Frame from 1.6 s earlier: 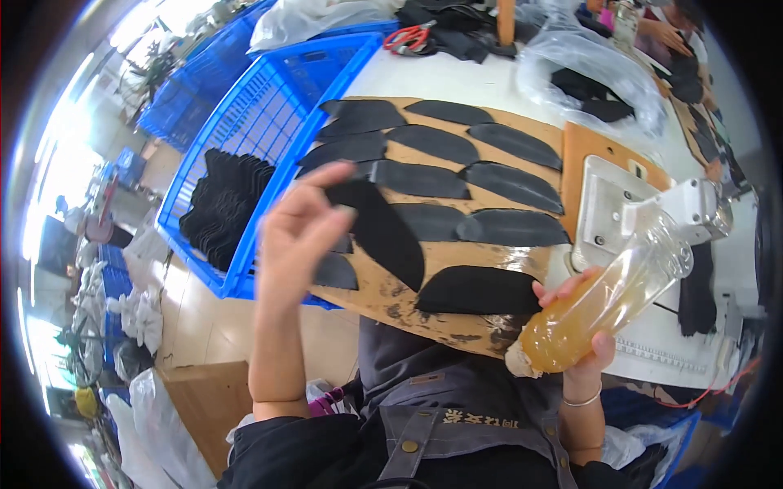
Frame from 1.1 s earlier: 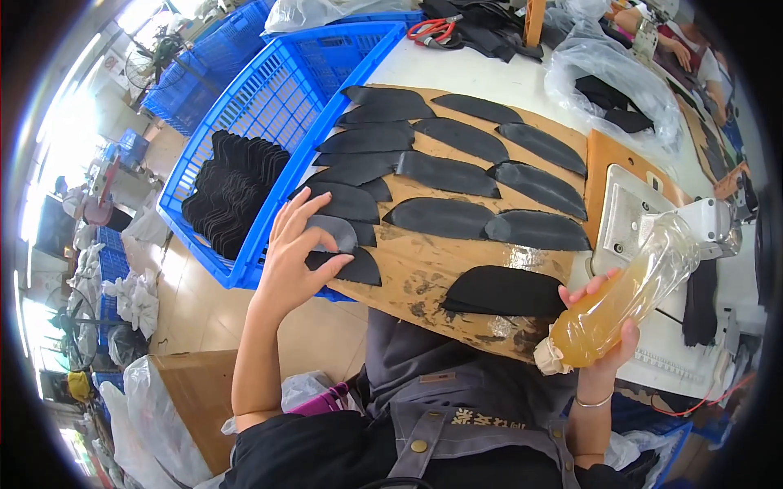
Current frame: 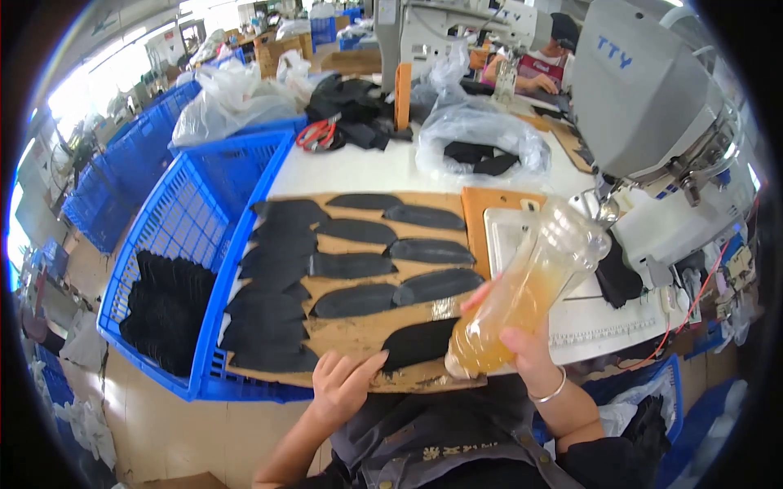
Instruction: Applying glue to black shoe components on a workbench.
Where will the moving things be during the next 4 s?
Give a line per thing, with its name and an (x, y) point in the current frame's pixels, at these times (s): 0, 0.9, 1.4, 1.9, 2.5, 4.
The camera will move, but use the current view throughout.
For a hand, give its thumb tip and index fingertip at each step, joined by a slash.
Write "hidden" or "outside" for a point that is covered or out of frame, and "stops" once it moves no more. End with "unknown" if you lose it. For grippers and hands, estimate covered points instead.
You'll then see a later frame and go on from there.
clear plastic bottle of amber glue: (526, 291) (480, 283) (515, 304) (547, 306) (577, 303) (571, 303)
curved black shoe piece: (420, 342) (420, 342) (420, 342) (420, 342) (420, 342) (366, 137)
left hand: (385, 369)/(378, 359) (387, 373)/(383, 363) (379, 372)/(377, 366) (379, 371)/(373, 364) (474, 363)/(474, 321) (344, 175)/(330, 175)
right hand: (503, 331)/(497, 272) (427, 341)/(432, 283) (450, 354)/(459, 289) (486, 348)/(508, 286) (591, 307)/(570, 279) (585, 309)/(565, 280)

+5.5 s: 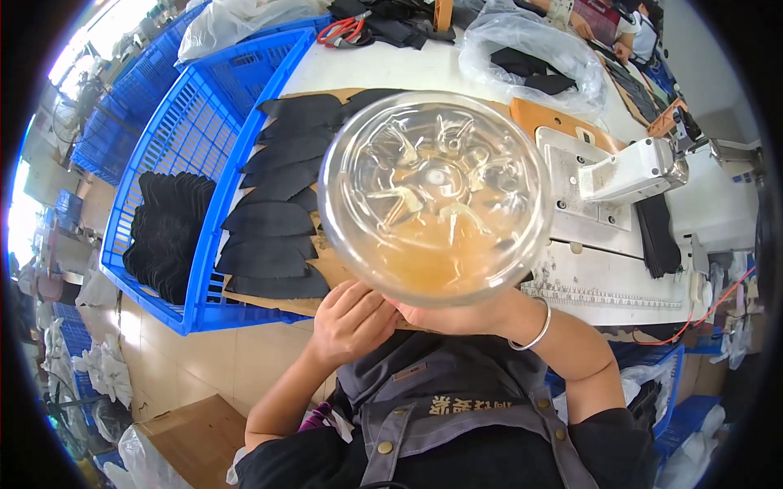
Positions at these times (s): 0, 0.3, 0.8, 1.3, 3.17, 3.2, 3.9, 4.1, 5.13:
clear plastic bottle of amber glue: (434, 208) (456, 228) (601, 244) (627, 258) (618, 252) (618, 252) (614, 239) (552, 219) (563, 238)
curved black shoe piece: (448, 272) (448, 272) (448, 272) (448, 272) (392, 132) (392, 132) (376, 137) stops
left hand: (388, 309)/(392, 299) (385, 314)/(396, 299) (378, 309)/(391, 296) (381, 304)/(385, 296) (393, 134)/(371, 126) (394, 132)/(370, 123) (398, 304)/(400, 293) (401, 301)/(397, 294) (394, 302)/(393, 293)
right hand: (399, 301)/(408, 219) (414, 295)/(451, 195) (515, 272)/(549, 205) (560, 275)/(557, 227) (635, 260)/(614, 226) (635, 260)/(614, 226) (593, 268)/(597, 192) (437, 304)/(447, 216) (439, 290)/(463, 217)

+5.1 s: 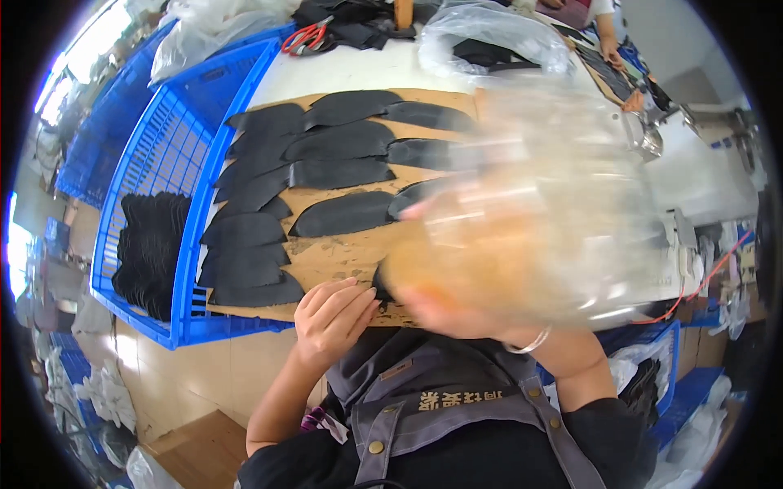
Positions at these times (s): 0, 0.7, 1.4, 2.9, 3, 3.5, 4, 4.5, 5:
clear plastic bottle of amber glue: (526, 226) (630, 249) (616, 236) (570, 250) (568, 248) (573, 242) (584, 234) (431, 196) (562, 200)
curved black shoe piece: (380, 281) (380, 281) (380, 281) (342, 214) (274, 183) (334, 185) (324, 188) stops
left hand: (367, 304)/(364, 296) (419, 300)/(404, 269) (465, 284)/(471, 239) (325, 194)/(320, 199) (259, 174)/(258, 180) (344, 197)/(332, 192) (362, 282)/(355, 258) (374, 309)/(370, 301) (377, 305)/(373, 297)
right hand: (404, 289)/(419, 216) (612, 254)/(631, 211) (608, 244)/(607, 210) (569, 309)/(532, 238) (566, 305)/(529, 236) (575, 294)/(538, 227) (584, 272)/(554, 202) (372, 303)/(364, 220) (489, 254)/(511, 192)

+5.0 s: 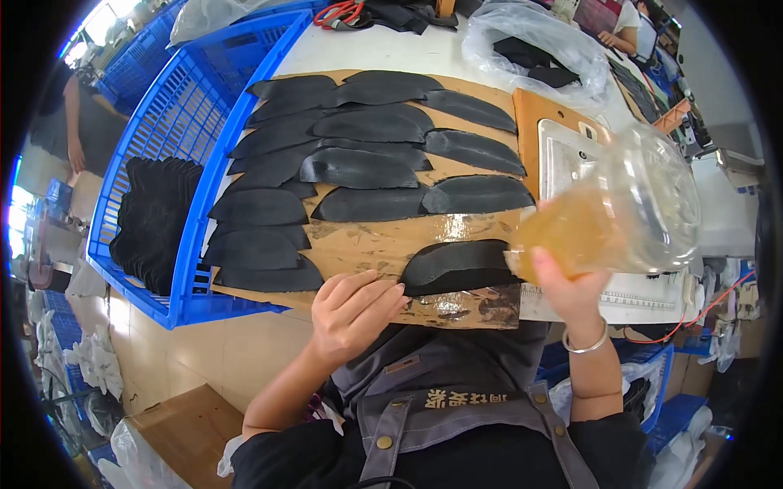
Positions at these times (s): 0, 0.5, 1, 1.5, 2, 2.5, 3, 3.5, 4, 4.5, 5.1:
clear plastic bottle of amber glue: (606, 218) (406, 257) (656, 257) (625, 247) (624, 244) (630, 256) (626, 256) (624, 255) (624, 255) (626, 255) (615, 268)
curved black shoe piece: (458, 265) (458, 265) (458, 265) (458, 265) (497, 259) (446, 234) (372, 203) (375, 209) (363, 210) (420, 236) (484, 258)
left hand: (400, 298)/(399, 291) (384, 305)/(379, 285) (405, 309)/(391, 291) (501, 292)/(513, 239) (499, 268)/(503, 250) (426, 213)/(421, 216) (369, 215)/(364, 216) (389, 234)/(366, 203) (375, 213)/(369, 205) (420, 256)/(422, 252) (497, 278)/(488, 263)
right hand: (527, 260)/(558, 202) (400, 316)/(443, 218) (632, 257)/(642, 221) (636, 252)/(621, 220) (640, 256)/(618, 216) (645, 279)/(621, 220) (642, 278)/(621, 219) (641, 276)/(621, 218) (640, 276)/(621, 219) (636, 275)/(618, 218) (619, 302)/(593, 234)

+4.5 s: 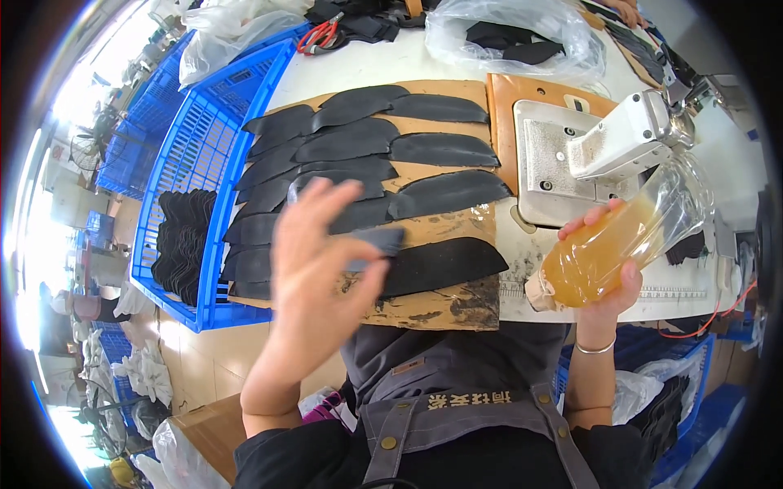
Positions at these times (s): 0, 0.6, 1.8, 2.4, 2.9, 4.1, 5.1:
clear plastic bottle of amber glue: (620, 241) (600, 259) (561, 260) (580, 258) (597, 265) (583, 257) (405, 270)
curved black shoe piece: (371, 244) (451, 258) (328, 220) (318, 228) stops
curved black shoe piece: hidden hidden (428, 262) (428, 262) (428, 263) (457, 262) hidden
left hand: (366, 263)/(362, 260) (469, 278)/(456, 264) (333, 237)/(329, 232) (363, 256)/(338, 237) (478, 286)/(476, 269) (400, 303)/(380, 271) (381, 313)/(379, 301)
right hand: (632, 266)/(609, 197) (604, 301)/(571, 221) (585, 281)/(539, 231) (604, 279)/(558, 228) (611, 289)/(574, 234) (598, 293)/(565, 221) (351, 313)/(360, 225)

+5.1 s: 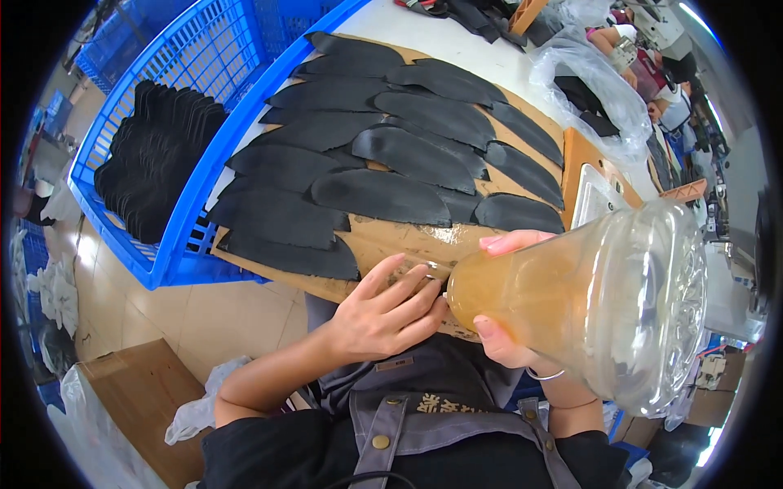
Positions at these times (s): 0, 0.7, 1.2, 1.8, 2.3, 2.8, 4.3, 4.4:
clear plastic bottle of amber glue: (575, 297) (638, 254) (457, 263) (641, 318) (623, 307) (623, 306) (607, 299) (604, 300)
curved black shoe piece: hidden (479, 274) (479, 274) (479, 274) (479, 274) (471, 278) (533, 174) (533, 174)
left hand: (425, 315)/(434, 303) (414, 308)/(428, 299) (387, 299)/(402, 289) (455, 303)/(455, 292) (522, 304)/(540, 269) (527, 298)/(542, 268) (537, 284)/(541, 269) (539, 286)/(542, 272)
right hand: (464, 323)/(517, 233) (576, 282)/(612, 244) (461, 333)/(513, 242) (639, 322)/(646, 289) (633, 318)/(624, 281) (629, 315)/(622, 280) (612, 324)/(588, 273) (612, 326)/(587, 273)

